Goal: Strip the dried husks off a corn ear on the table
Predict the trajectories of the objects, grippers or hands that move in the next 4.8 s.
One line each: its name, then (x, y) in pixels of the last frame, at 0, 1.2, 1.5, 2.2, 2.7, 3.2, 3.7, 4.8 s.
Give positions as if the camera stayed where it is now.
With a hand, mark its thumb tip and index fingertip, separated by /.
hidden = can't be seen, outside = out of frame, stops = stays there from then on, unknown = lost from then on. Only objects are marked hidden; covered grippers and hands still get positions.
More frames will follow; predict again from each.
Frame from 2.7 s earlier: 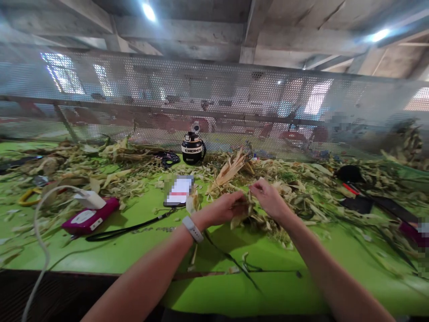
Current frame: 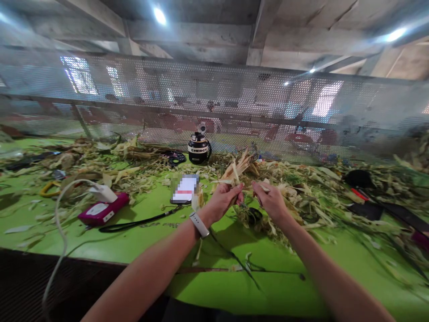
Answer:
pale corn husk strips: (241, 188) (237, 183) (236, 188) (248, 204) (250, 213) (244, 185) (247, 189) (235, 182)
left hand: (247, 185)/(242, 201) (245, 183)/(244, 191) (243, 183)/(246, 185) (255, 201)/(255, 213) (259, 215)/(260, 229) (249, 192)/(248, 195) (248, 190)/(252, 191) (240, 182)/(240, 180)
right hand: (252, 183)/(255, 196) (235, 204)/(238, 209) (234, 215)/(238, 221) (266, 179)/(260, 181) (247, 190)/(243, 194) (257, 183)/(249, 184) (261, 179)/(257, 184) (236, 198)/(240, 209)

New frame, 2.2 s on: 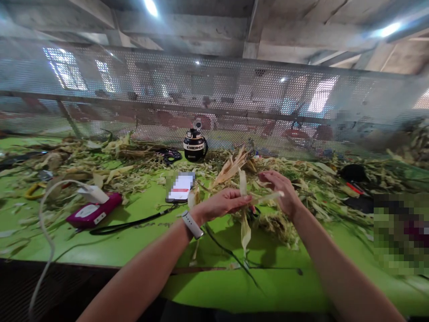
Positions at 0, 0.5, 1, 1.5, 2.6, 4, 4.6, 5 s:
pale corn husk strips: (245, 202) (248, 211) (241, 183) (244, 187) (232, 179) (234, 179) (242, 199) (246, 195)
left hand: (252, 199)/(253, 210) (257, 213)/(258, 227) (246, 189)/(246, 193) (245, 187)/(249, 188) (237, 179)/(237, 177) (240, 185)/(243, 188) (251, 208)/(247, 214) (250, 202)/(244, 210)
right hand: (263, 176)/(258, 177) (244, 188)/(240, 192) (255, 180)/(246, 182) (259, 176)/(255, 181) (233, 196)/(238, 207) (249, 186)/(247, 193) (245, 188)/(239, 188) (251, 181)/(249, 190)

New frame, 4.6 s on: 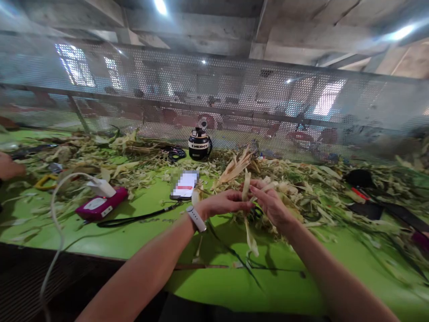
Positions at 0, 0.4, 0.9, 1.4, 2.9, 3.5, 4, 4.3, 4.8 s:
pale corn husk strips: (246, 199) (251, 195) (253, 190) (247, 186) (251, 188) (243, 179) (238, 178) (237, 177) (249, 200)
left hand: (256, 208)/(250, 214) (255, 202)/(247, 210) (252, 194)/(248, 193) (244, 189)/(251, 187) (254, 198)/(258, 197) (247, 183)/(246, 183) (245, 181)/(241, 180) (244, 179)/(242, 179) (259, 207)/(258, 209)
right hand: (250, 188)/(244, 188) (256, 181)/(253, 191) (261, 177)/(260, 187) (251, 195)/(244, 192) (251, 187)/(255, 196) (251, 186)/(255, 196) (244, 192)/(248, 201) (246, 192)/(251, 202) (248, 188)/(244, 189)

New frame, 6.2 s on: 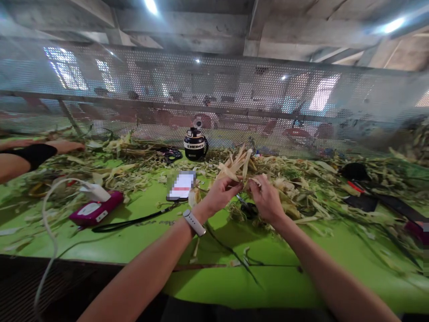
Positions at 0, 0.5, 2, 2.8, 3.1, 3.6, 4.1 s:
left hand: (244, 188)/(245, 182) (248, 190)/(242, 183) (240, 194)/(244, 194) (245, 189)/(240, 184) (242, 186)/(235, 179) (233, 184)/(229, 179) (244, 191)/(245, 190)
right hand: (251, 182)/(249, 185) (249, 182)/(249, 190) (246, 186)/(244, 189) (245, 184)/(245, 187) (243, 184)/(244, 185) (241, 189)/(242, 191) (250, 182)/(250, 185)

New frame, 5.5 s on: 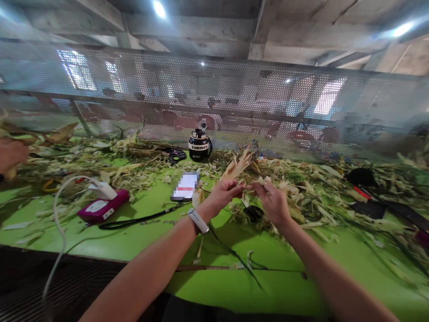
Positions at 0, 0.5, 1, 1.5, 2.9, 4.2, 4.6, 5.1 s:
left hand: (249, 188)/(245, 192) (251, 192)/(248, 190) (249, 191)/(249, 188) (251, 192)/(247, 189) (249, 193)/(244, 186) (251, 196)/(247, 193) stops
right hand: (253, 185)/(250, 189) (257, 179)/(262, 184) (257, 185)/(254, 180) (252, 186)/(254, 192) (250, 187)/(250, 188) (251, 189)/(253, 183) (251, 191)/(252, 184) (250, 192)/(253, 186)

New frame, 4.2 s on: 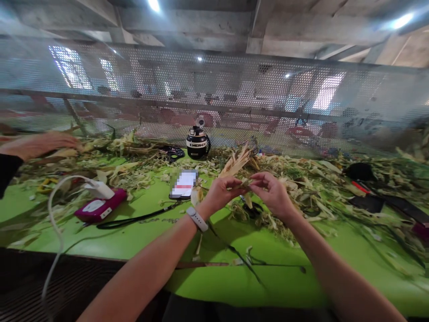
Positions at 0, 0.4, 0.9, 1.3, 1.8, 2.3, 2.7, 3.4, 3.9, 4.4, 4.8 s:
pale corn husk strips: (246, 182) (246, 184) (245, 186) (245, 186) (244, 192) (244, 201) (249, 201) (245, 189) (240, 182) (240, 179) (236, 182)
left hand: (249, 193)/(246, 190) (248, 194)/(246, 192) (249, 194)/(245, 196) (248, 194)/(248, 193) (248, 201)/(253, 199) (255, 207)/(247, 213) (258, 207)/(245, 214) (250, 191)/(239, 199) (242, 181)/(236, 191) (246, 181)/(249, 181) (241, 178)/(242, 178)
right hand: (249, 186)/(251, 180) (250, 187)/(251, 181) (249, 188)/(251, 183) (247, 188)/(246, 186) (246, 188)/(245, 190) (243, 187)/(242, 192) (251, 178)/(249, 186) (252, 177)/(251, 197) (251, 179)/(257, 191) (239, 190)/(237, 196) (236, 201)/(239, 207)

